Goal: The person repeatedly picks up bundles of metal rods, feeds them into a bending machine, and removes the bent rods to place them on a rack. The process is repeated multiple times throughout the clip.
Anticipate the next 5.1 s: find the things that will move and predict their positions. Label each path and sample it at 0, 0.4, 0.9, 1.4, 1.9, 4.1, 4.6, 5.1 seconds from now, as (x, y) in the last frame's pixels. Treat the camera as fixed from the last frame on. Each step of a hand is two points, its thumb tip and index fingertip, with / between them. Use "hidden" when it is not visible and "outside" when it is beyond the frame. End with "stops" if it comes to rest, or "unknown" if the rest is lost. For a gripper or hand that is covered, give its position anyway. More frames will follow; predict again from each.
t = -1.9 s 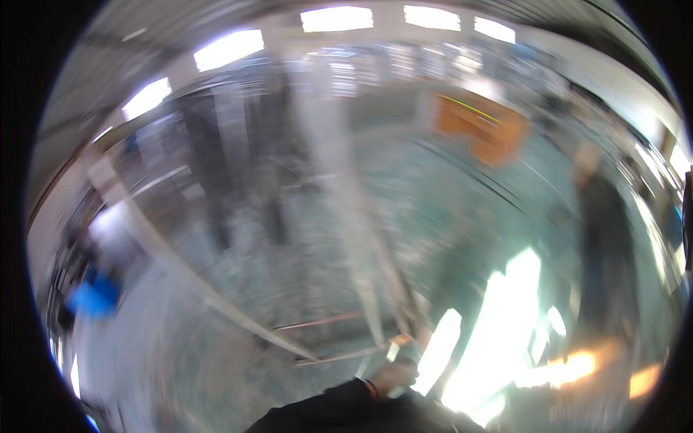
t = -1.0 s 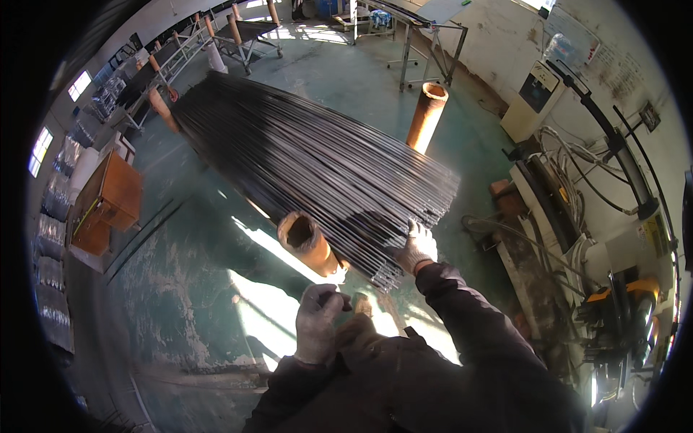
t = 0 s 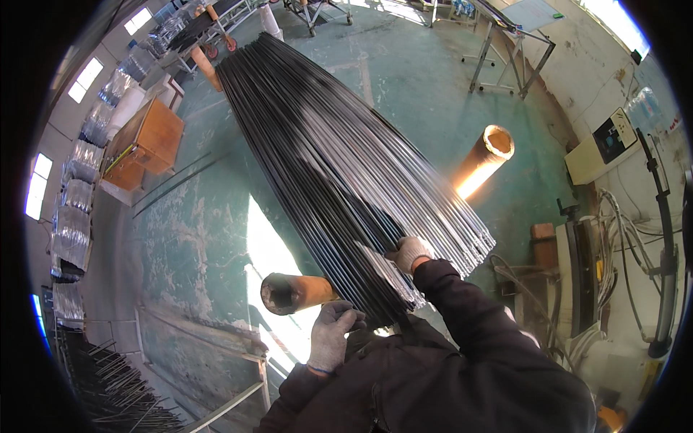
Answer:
bundle of dark metal rods: (319, 179) (335, 182) (334, 242) (445, 344) (544, 425) hidden hidden hidden
left hand: (350, 312)/(351, 308) (358, 304)/(359, 299) (361, 254)/(371, 263) (475, 300)/(470, 316) (602, 367)/(601, 365) (618, 366)/(614, 363) (584, 361)/(580, 363) (601, 207)/(605, 216)
right hand: (387, 257)/(399, 253) (397, 256)/(409, 260) outside outside outside outside outside (503, 425)/(497, 424)

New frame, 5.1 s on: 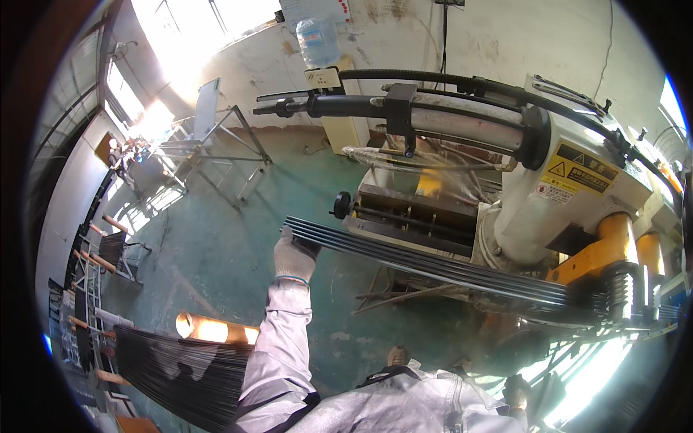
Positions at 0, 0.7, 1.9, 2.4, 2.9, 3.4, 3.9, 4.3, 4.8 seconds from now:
bundle of dark metal rods: (601, 303) (593, 293) (622, 305) (622, 305) (625, 308) (641, 316) (629, 316) (632, 313) (632, 311)
left hand: (285, 227)/(300, 221) (279, 224)/(289, 218) (434, 307)/(445, 304) (428, 294)/(445, 298) (424, 246)/(435, 257) (593, 162)/(582, 139) (681, 196)/(674, 184) (683, 204)/(678, 205) (685, 210)/(679, 206)
right hand: (516, 375)/(511, 379) (503, 369)/(505, 371) (539, 361)/(535, 365) (600, 333)/(597, 328) (626, 299)/(618, 293) (630, 290)/(627, 284) (620, 294)/(622, 284) (627, 294)/(628, 286) (627, 292)/(627, 283)

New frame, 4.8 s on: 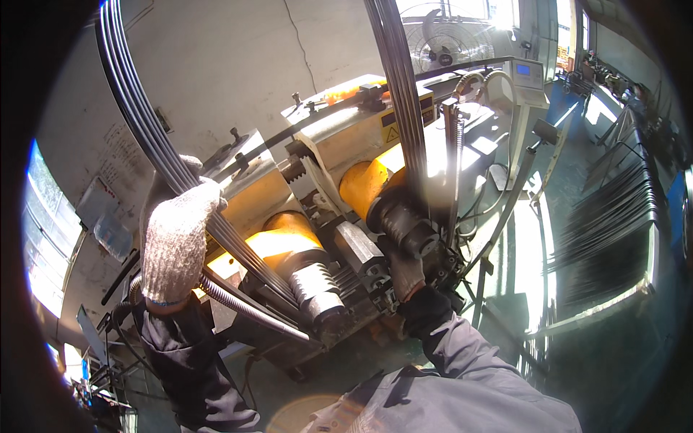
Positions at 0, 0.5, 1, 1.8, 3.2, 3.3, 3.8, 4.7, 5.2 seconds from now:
bundle of dark metal rods: (353, 284) (353, 283) (354, 285) (355, 279) outside outside hidden hidden hidden
left hand: (209, 191)/(212, 194) (205, 193)/(215, 192) (179, 174)/(188, 172) (169, 205)/(164, 192) unknown
right hand: (383, 245)/(383, 234) (381, 247)/(381, 235) (383, 255)/(380, 241) (386, 265)/(378, 255) (371, 431)/(359, 419) outside unknown

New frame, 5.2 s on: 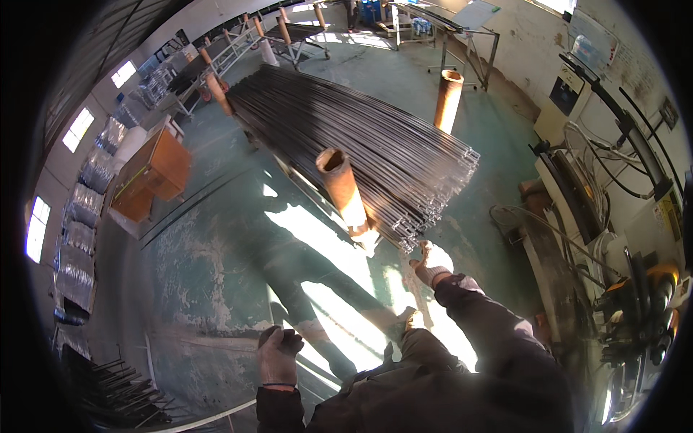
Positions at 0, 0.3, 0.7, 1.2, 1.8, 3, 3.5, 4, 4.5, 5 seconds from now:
bundle of dark metal rods: hidden hidden hidden (338, 139) (352, 142) (602, 257) (637, 280) (640, 319) (637, 327) (636, 337)
left hand: (279, 333)/(282, 329) (353, 274)/(356, 269) (362, 232)/(363, 234) (377, 205)/(379, 208) (389, 177)/(394, 180) (578, 158)/(578, 160) (591, 137)/(593, 144) (600, 183)/(596, 195) (597, 175)/(591, 181) (615, 199)/(614, 206)
right hand: (411, 263)/(422, 245) (411, 220)/(430, 194) (398, 202)/(411, 193) (402, 201)/(414, 199) (445, 206)/(457, 214) (605, 331)/(607, 328) (635, 358)/(634, 353) (641, 343)/(639, 343) (640, 343)/(636, 340) (628, 349)/(629, 352)

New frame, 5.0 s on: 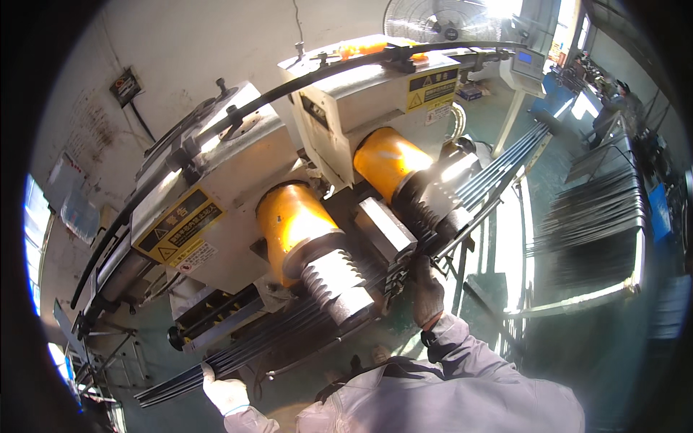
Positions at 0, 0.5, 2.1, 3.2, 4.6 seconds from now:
bundle of dark metal rods: (395, 260) (386, 261) (462, 267) (383, 251) (367, 277)
left hand: (205, 360)/(213, 349) (224, 356)/(235, 347) (239, 394)/(241, 389) (186, 380)/(196, 389) (166, 159)/(184, 152)
right hand: (413, 273)/(416, 255) (410, 300)/(407, 298) (429, 313)/(434, 315) (419, 259)/(411, 249) (403, 226)/(396, 213)

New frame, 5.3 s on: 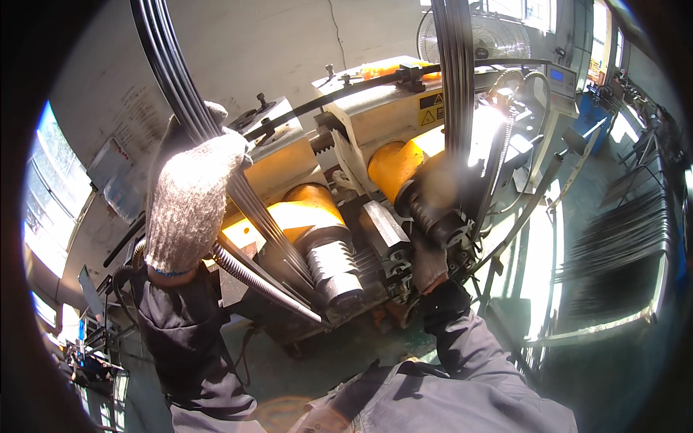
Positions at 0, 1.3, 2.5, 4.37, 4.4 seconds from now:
bundle of dark metal rods: (377, 284) (375, 270) (379, 264) hidden hidden
left hand: (228, 144)/(238, 142) (210, 173)/(210, 149) (215, 162)/(214, 146) unknown

